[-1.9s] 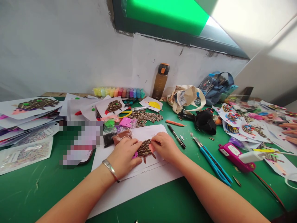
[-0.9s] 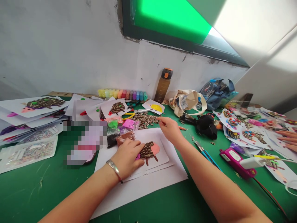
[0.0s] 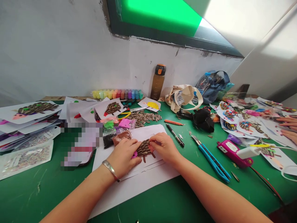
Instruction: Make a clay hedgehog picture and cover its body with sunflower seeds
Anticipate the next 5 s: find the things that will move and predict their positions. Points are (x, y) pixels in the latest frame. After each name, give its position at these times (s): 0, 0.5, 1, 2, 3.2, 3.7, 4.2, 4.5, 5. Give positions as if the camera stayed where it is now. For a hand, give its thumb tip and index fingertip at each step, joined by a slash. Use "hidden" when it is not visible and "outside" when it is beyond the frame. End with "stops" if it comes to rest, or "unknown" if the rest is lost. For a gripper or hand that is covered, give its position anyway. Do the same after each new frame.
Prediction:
sunflower seed: hidden hidden hidden hidden (151, 119) (152, 144) stops
right hand: (151, 142)/(149, 144) (151, 143)/(150, 146) (153, 143)/(151, 145) (153, 143)/(151, 146) (153, 121)/(151, 123) (155, 145)/(151, 145) (152, 144)/(150, 148) (152, 146)/(149, 149) (153, 145)/(150, 146)

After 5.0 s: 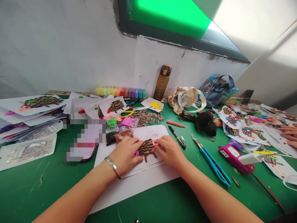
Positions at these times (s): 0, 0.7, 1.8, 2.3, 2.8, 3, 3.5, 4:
sunflower seed: hidden hidden (157, 129) (153, 149) stops
right hand: (155, 145)/(152, 146) (156, 144)/(153, 148) (160, 129)/(157, 132) (156, 147)/(151, 149) (155, 147)/(152, 150) (154, 147)/(151, 151) (156, 146)/(156, 151) (155, 147)/(155, 153)

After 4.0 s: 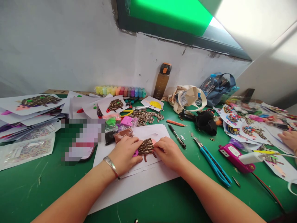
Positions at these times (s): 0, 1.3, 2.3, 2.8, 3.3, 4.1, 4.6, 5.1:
packet of brown clay: (123, 134) (123, 134) (123, 134) (123, 134) (123, 134) (123, 134) (116, 135) (113, 136)
sunflower seed: hidden (157, 142) (153, 150) (155, 150) (154, 150) hidden hidden hidden
left hand: (141, 158)/(144, 145) (141, 158)/(143, 146) (141, 157)/(143, 145) (141, 158)/(143, 146) (141, 158)/(143, 146) (140, 158)/(143, 143) (136, 155)/(136, 147) (135, 149)/(133, 150)
right hand: (155, 147)/(155, 153) (159, 139)/(156, 140) (156, 149)/(154, 153) (159, 149)/(156, 152) (157, 150)/(155, 154) (162, 144)/(156, 139) (156, 134)/(150, 135) (139, 124)/(137, 127)

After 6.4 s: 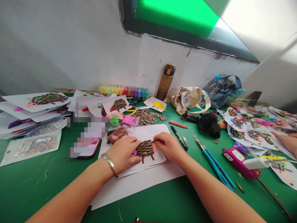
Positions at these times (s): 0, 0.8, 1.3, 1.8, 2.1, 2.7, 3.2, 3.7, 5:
right hand: (158, 142)/(153, 142) (157, 142)/(152, 143) (159, 141)/(157, 145) (157, 141)/(156, 146) (161, 136)/(157, 139) (153, 122)/(151, 125) (150, 120)/(150, 122) (151, 119)/(150, 121) (160, 143)/(155, 144)

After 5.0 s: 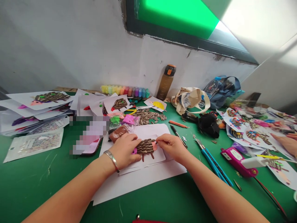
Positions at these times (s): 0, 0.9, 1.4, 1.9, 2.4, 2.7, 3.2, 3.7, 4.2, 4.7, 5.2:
sunflower seed: hidden hidden hidden hidden hidden hidden hidden (154, 134) (154, 144) stops
right hand: (160, 142)/(155, 143) (157, 143)/(155, 145) (159, 141)/(158, 144) (157, 142)/(158, 147) (160, 127)/(157, 131) (149, 121)/(148, 125) (148, 122)/(145, 123) (157, 132)/(153, 132) (157, 143)/(155, 147) stops

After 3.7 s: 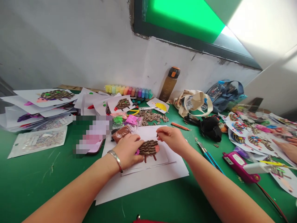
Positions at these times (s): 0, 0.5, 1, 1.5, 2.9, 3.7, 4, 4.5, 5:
sunflower seed: (157, 136) (157, 145) (156, 145) (157, 146) hidden hidden hidden hidden hidden
right hand: (160, 133)/(156, 134) (160, 145)/(158, 148) (159, 146)/(157, 150) (160, 146)/(157, 149) (155, 122)/(152, 122) (162, 146)/(158, 149) (162, 146)/(159, 149) (159, 147)/(158, 152) (163, 145)/(162, 150)

